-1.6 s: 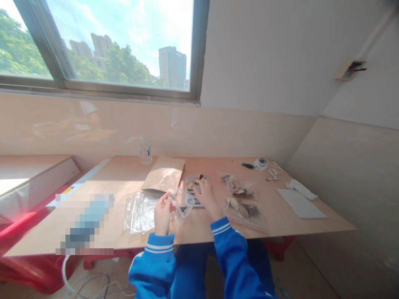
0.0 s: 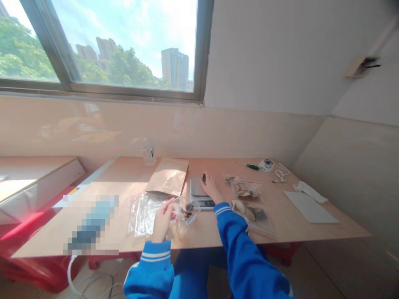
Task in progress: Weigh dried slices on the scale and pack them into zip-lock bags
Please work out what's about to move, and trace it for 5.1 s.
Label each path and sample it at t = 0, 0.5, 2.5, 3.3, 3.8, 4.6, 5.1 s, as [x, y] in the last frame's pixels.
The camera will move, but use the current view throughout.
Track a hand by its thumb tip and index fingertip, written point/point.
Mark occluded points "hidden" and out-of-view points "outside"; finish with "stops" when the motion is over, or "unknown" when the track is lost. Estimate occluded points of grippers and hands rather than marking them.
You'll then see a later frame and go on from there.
clear zip-lock bag: [186, 213] [186, 213] [185, 213] [199, 213] [195, 219] [197, 219] [201, 220]
handful of dried slices: [188, 211] [187, 212] [186, 212] [197, 217] [191, 224] [192, 221] [196, 224]
left hand: [175, 203]/[174, 199] [175, 205]/[175, 200] [176, 204]/[175, 209] [184, 201]/[186, 196] [175, 201]/[181, 206] [179, 201]/[183, 206] [184, 206]/[182, 207]
right hand: [203, 180]/[203, 173] [209, 181]/[206, 179] [181, 230]/[191, 203] [215, 202]/[214, 196] [221, 203]/[211, 203] [219, 209]/[216, 208] [224, 209]/[220, 208]

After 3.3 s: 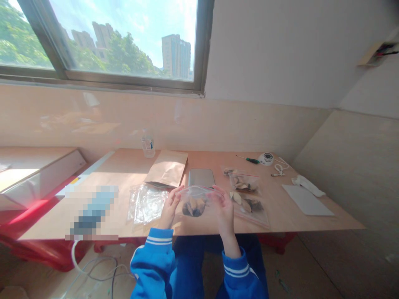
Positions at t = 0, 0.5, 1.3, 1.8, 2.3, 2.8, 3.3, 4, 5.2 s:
clear zip-lock bag: [196, 203] [192, 209] [195, 209] [198, 210] [202, 209] [202, 209] [201, 209] [199, 210] [196, 212]
handful of dried slices: [194, 207] [188, 214] [189, 211] [194, 213] [197, 210] [197, 211] [198, 210] [197, 211] [194, 213]
left hand: [182, 192]/[184, 187] [172, 192]/[178, 197] [177, 192]/[181, 197] [182, 196]/[181, 198] [185, 195]/[183, 195] [188, 196]/[187, 197] [187, 197]/[186, 198] [186, 198]/[185, 199] [190, 202]/[189, 202]
right hand: [212, 193]/[212, 187] [218, 194]/[209, 194] [216, 200]/[213, 199] [221, 200]/[218, 199] [225, 200]/[222, 200] [220, 202]/[219, 201] [217, 201]/[216, 200] [215, 199]/[214, 199] [206, 203]/[206, 203]

